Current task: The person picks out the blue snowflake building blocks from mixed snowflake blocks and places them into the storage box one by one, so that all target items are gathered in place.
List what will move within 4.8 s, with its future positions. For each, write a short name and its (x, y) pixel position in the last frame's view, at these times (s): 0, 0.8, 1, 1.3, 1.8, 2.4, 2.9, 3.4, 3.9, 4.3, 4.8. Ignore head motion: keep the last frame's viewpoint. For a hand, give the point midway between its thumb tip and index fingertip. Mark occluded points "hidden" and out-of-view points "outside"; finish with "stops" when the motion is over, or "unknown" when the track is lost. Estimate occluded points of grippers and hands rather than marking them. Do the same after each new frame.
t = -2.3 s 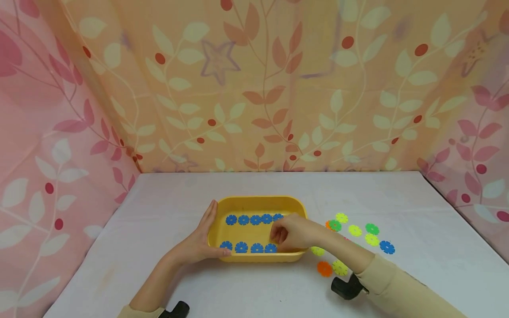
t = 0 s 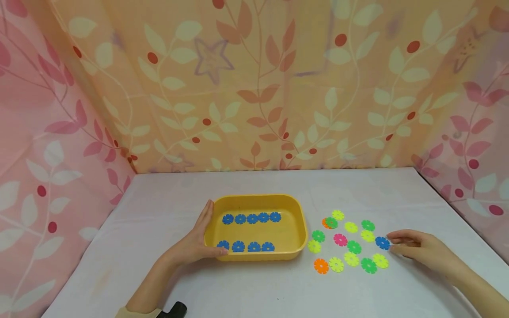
blue snowflake block: (383, 243) (382, 243) (382, 243) (382, 243) (382, 242) (370, 235) (339, 229) (306, 225) (284, 227) (277, 238) (279, 245)
right hand: (391, 243) (387, 246) (387, 246) (387, 246) (387, 247) (376, 238) (344, 231) (310, 226) (287, 229) (280, 240) (279, 246)

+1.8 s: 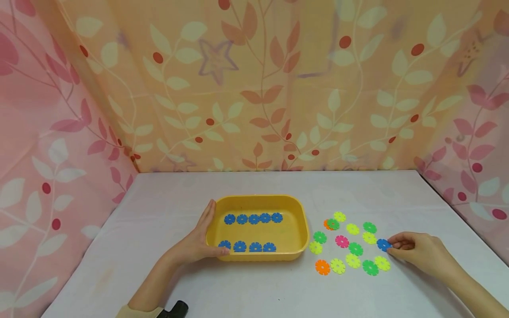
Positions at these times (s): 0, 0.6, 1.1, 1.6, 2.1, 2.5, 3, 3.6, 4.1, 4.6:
blue snowflake block: (384, 245) (372, 237) (341, 230) (308, 226) (285, 228) (278, 239) (280, 245) stops
right hand: (389, 249) (377, 240) (346, 232) (312, 227) (289, 230) (282, 240) (281, 247) stops

